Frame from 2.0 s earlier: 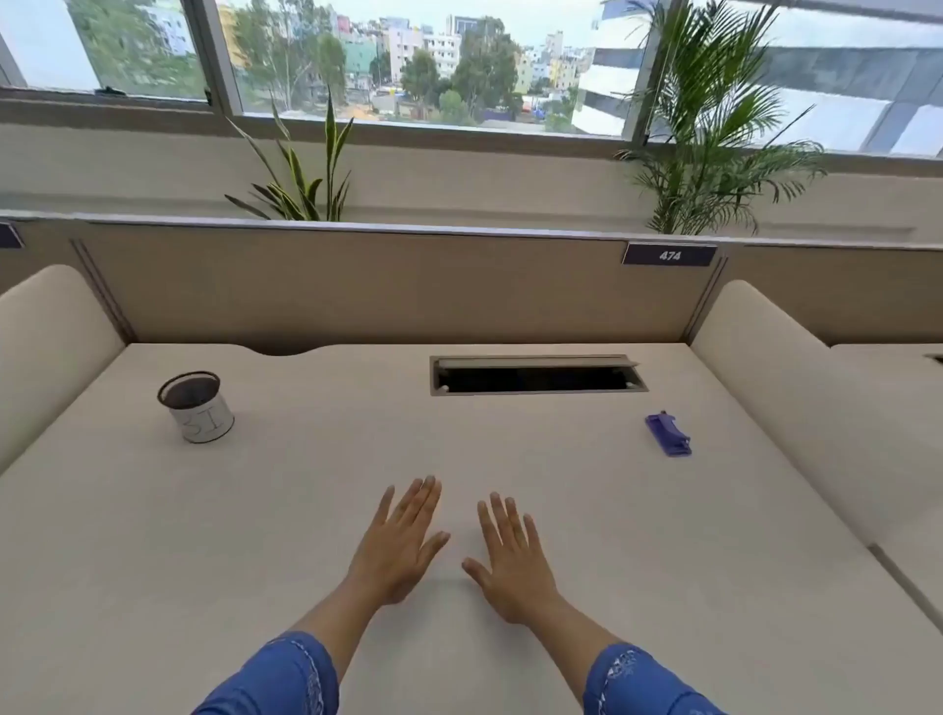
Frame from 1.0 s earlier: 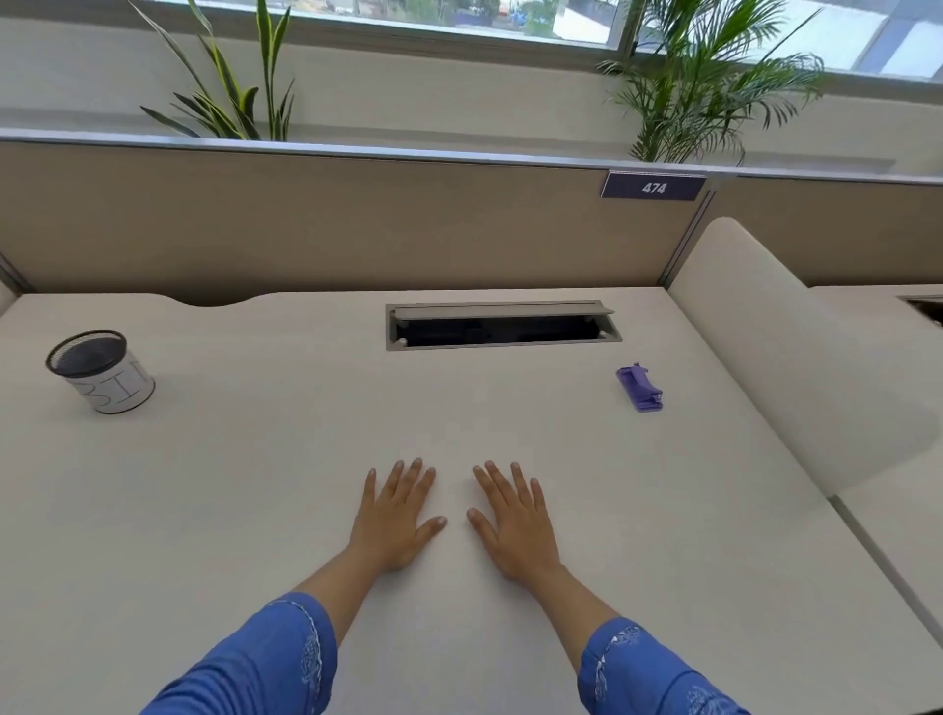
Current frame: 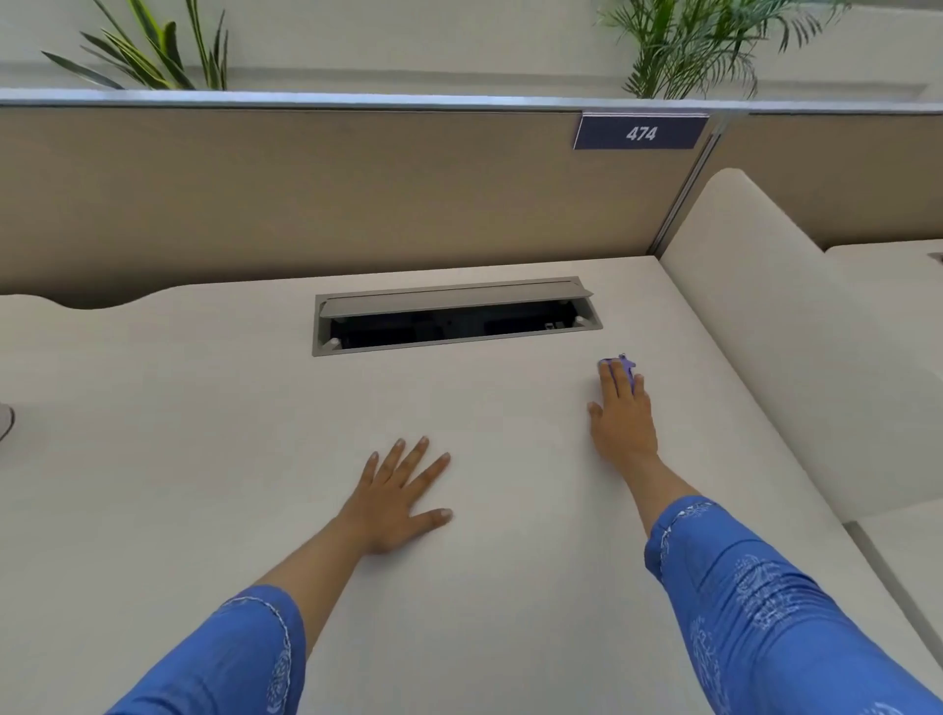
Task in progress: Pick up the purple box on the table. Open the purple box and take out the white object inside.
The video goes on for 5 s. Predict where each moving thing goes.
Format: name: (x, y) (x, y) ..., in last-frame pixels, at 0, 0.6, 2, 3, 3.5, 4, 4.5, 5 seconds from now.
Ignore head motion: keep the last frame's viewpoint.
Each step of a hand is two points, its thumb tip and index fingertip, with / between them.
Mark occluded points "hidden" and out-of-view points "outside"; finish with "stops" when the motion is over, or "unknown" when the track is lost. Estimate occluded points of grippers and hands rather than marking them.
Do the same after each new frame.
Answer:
purple box-shaped hole punch: (622, 370) (600, 398) (269, 630) (221, 636) (211, 652) (216, 657) (231, 644) (234, 652)
translucent plastic lid: hidden hidden (282, 610) (239, 612) (218, 639) (224, 643) (233, 637) (243, 636)
left hand: (449, 510)/(446, 451) (450, 511)/(447, 450) (200, 550)/(289, 528) (164, 557)/(276, 542) (166, 553)/(270, 561) (166, 564)/(271, 558) (181, 565)/(285, 549) (196, 557)/(278, 572)
right hand: (597, 405)/(609, 366) (621, 411)/(616, 398) (281, 645)/(247, 630) (259, 604)/(270, 599) (237, 579)/(230, 572) (215, 598)/(219, 565) (223, 597)/(218, 566) (245, 589)/(242, 565)

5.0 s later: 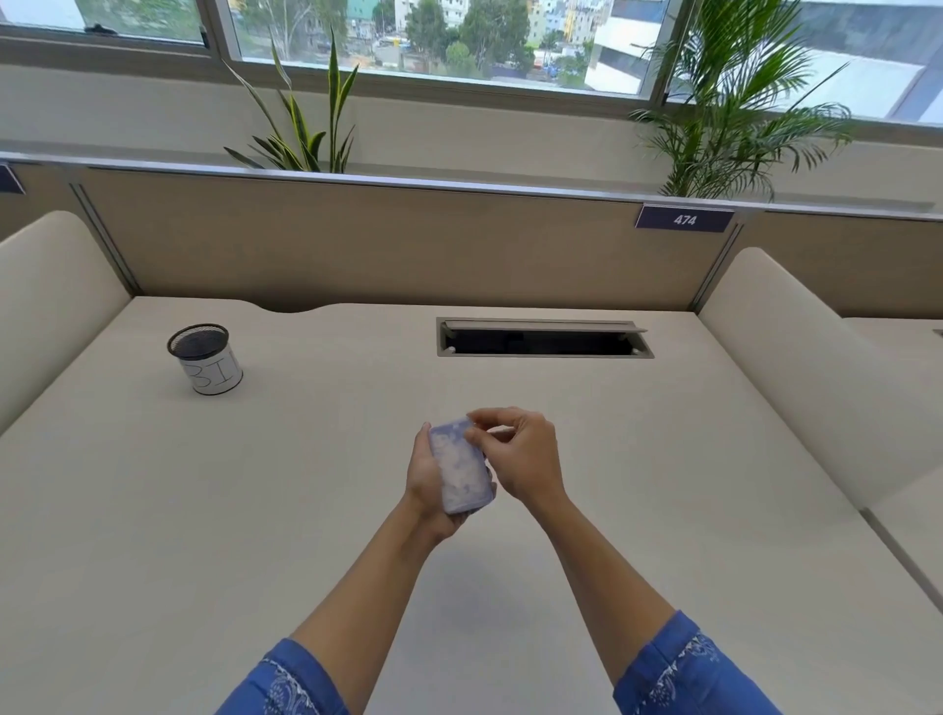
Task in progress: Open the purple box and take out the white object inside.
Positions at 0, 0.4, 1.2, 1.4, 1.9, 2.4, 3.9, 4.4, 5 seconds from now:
purple box-shaped hole punch: (463, 467) (469, 464) (462, 455) (453, 447) (441, 439) (444, 440) (438, 441) (443, 450) (440, 440)
translucent plastic lid: (463, 464) (468, 461) (461, 452) (451, 443) (439, 435) (444, 435) (438, 438) (440, 432) (478, 387)
white paper punch bits: hidden hidden hidden hidden hidden hidden hidden (445, 464) (439, 441)
left hand: (433, 421)/(482, 433) (443, 417)/(490, 428) (454, 414)/(482, 420) (438, 413)/(475, 418) (427, 412)/(465, 424) (428, 414)/(469, 428) (422, 414)/(459, 422) stops
right hand: (472, 432)/(469, 420) (458, 419)/(455, 419) (461, 416)/(459, 404) (442, 459)/(444, 437) (443, 478)/(440, 461) (446, 471)/(441, 463) (472, 468)/(458, 455) (481, 446)/(466, 435) (511, 394)/(505, 389)

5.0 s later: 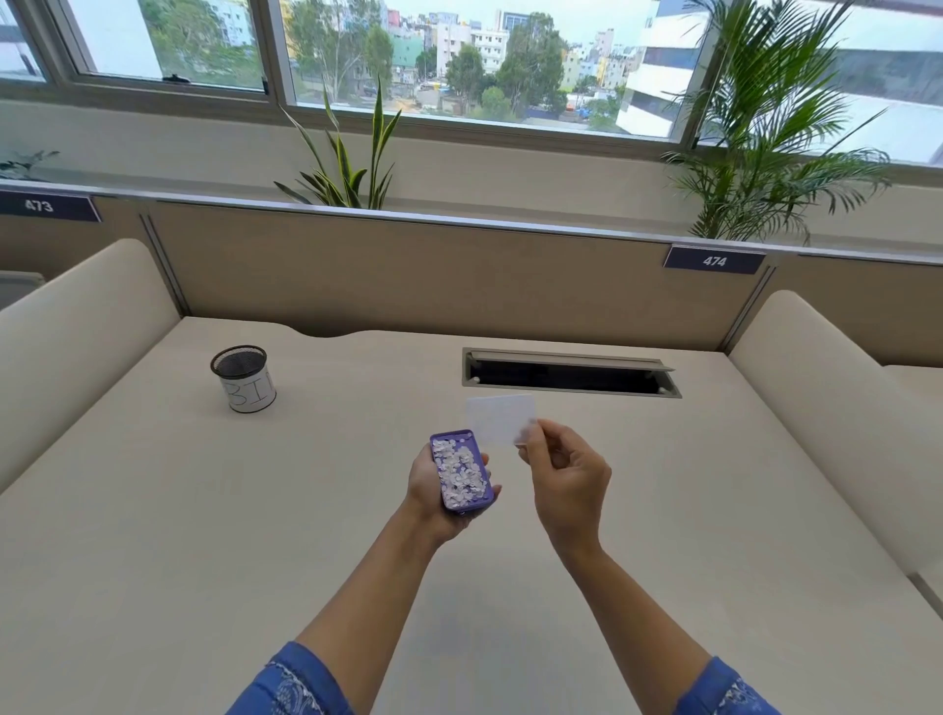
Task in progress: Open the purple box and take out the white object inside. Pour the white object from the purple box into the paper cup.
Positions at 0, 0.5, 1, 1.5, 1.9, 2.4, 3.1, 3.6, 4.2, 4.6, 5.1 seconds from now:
purple box-shaped hole punch: (461, 470) (435, 489) (431, 502) (434, 495) (433, 479) (361, 433) (228, 373) (198, 347) (193, 323) (204, 329) (207, 330)
translucent plastic lid: (501, 420) (512, 486) (487, 549) (478, 560) (478, 560) (478, 560) hidden hidden hidden hidden hidden
white paper punch bits: (460, 472) (434, 491) (429, 503) (432, 498) (432, 482) (360, 436) (228, 376) (200, 348) (196, 325) (216, 339) (219, 344)
left hand: (445, 442)/(480, 451) (421, 458)/(453, 470) (417, 472)/(446, 483) (418, 472)/(447, 476) (410, 456)/(446, 455) (343, 414)/(378, 414) (179, 355)/(241, 359) (170, 334)/(199, 335) (176, 319)/(183, 314) (196, 327)/(196, 318) (201, 330)/(199, 318)
right hand: (534, 428)/(528, 424) (539, 485)/(537, 478) (519, 556)/(515, 555) (518, 523)/(513, 525) (486, 477)/(473, 491) (396, 432)/(376, 445) (261, 366)/(242, 375) (239, 342)/(227, 356) (250, 333)/(242, 336) (257, 345)/(251, 339) (265, 348)/(254, 343)

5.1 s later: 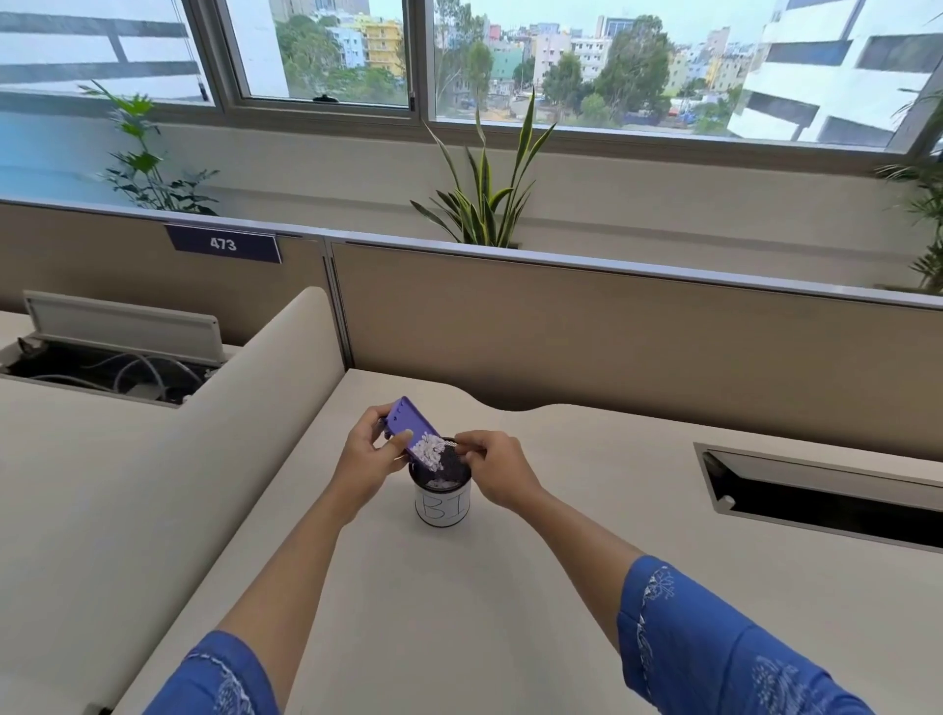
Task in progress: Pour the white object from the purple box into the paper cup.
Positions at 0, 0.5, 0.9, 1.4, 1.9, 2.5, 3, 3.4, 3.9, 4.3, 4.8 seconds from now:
purple box-shaped hole punch: (415, 431) (416, 421) (426, 423) (431, 429) (450, 442) (454, 446) (455, 446) (438, 429) (405, 426) (409, 421) (435, 428)
left hand: (409, 431)/(406, 412) (412, 427)/(412, 401) (422, 435)/(430, 403) (428, 442)/(443, 413) (429, 456)/(457, 428) (436, 458)/(466, 437) (437, 456)/(466, 434) (435, 443)/(446, 413) (390, 423)/(391, 403) (399, 425)/(396, 399) (440, 438)/(433, 408)
right hand: (479, 454)/(459, 441) (476, 453)/(453, 442) (481, 449)/(458, 438) (478, 459)/(460, 448) (470, 463)/(448, 454) (461, 454)/(446, 451) (466, 459)/(446, 451) (468, 462)/(449, 446) (478, 447)/(462, 431) (462, 440)/(449, 428) (452, 456)/(453, 425)

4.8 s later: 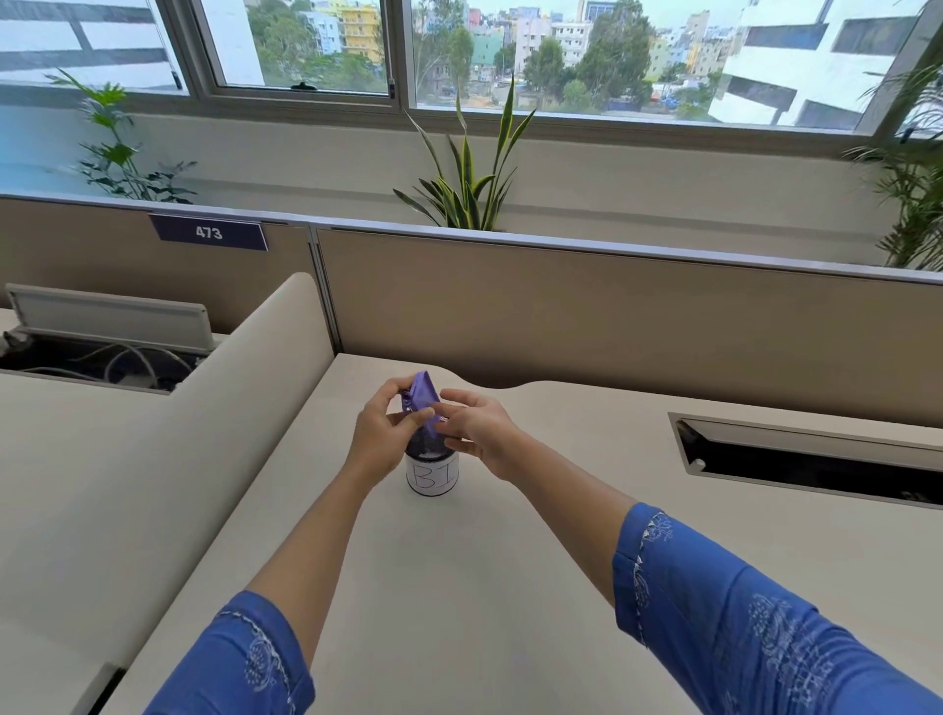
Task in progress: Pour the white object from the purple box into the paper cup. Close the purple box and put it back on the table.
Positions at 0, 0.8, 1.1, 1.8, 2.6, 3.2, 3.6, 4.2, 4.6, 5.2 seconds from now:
purple box-shaped hole punch: (423, 400) (446, 441) (547, 561) (678, 676) outside outside outside outside (910, 705) outside
translucent plastic lid: hidden hidden outside outside outside (821, 602) (783, 595) (774, 614) (762, 596) (798, 597)
left hand: (428, 409)/(421, 382) (440, 443)/(429, 423) (538, 561)/(527, 531) (666, 672)/(653, 637) outside/(790, 704) outside/(833, 681) outside/(862, 677) outside/(847, 656) outside/(850, 648) outside/(903, 655)
right hand: (439, 425)/(440, 398) (586, 502)/(575, 485) (689, 613)/(673, 586) outside outside outside outside/(930, 677) outside/(924, 691) outside/(920, 682) outside

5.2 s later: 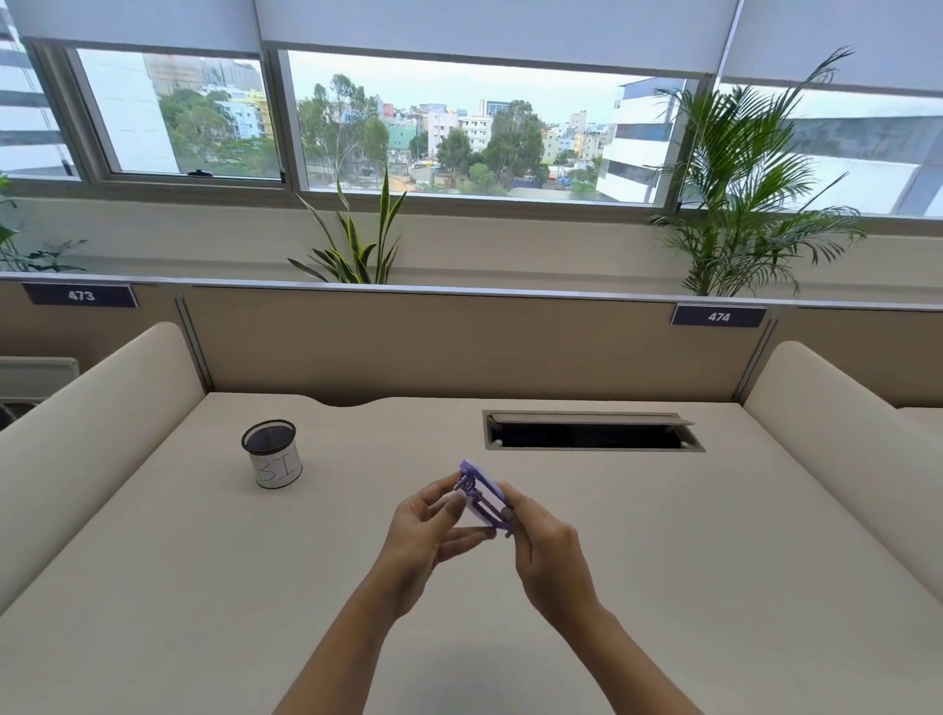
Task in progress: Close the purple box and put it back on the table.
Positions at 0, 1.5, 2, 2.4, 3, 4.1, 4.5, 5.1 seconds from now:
purple box-shaped hole punch: (485, 497) (495, 488) (497, 481) (500, 486) (498, 490) (490, 497) (488, 517) (554, 539)
left hand: (466, 496)/(470, 472) (452, 435)/(470, 432) (470, 442)/(475, 435) (475, 441)/(487, 446) (490, 502)/(490, 491) (486, 509)/(483, 497) (487, 529)/(486, 519) (552, 531)/(551, 534)
right hand: (505, 517)/(497, 482) (520, 494)/(498, 479) (519, 487)/(499, 470) (516, 494)/(497, 475) (518, 499)/(502, 487) (476, 512)/(505, 482) (484, 524)/(503, 505) (558, 540)/(561, 540)

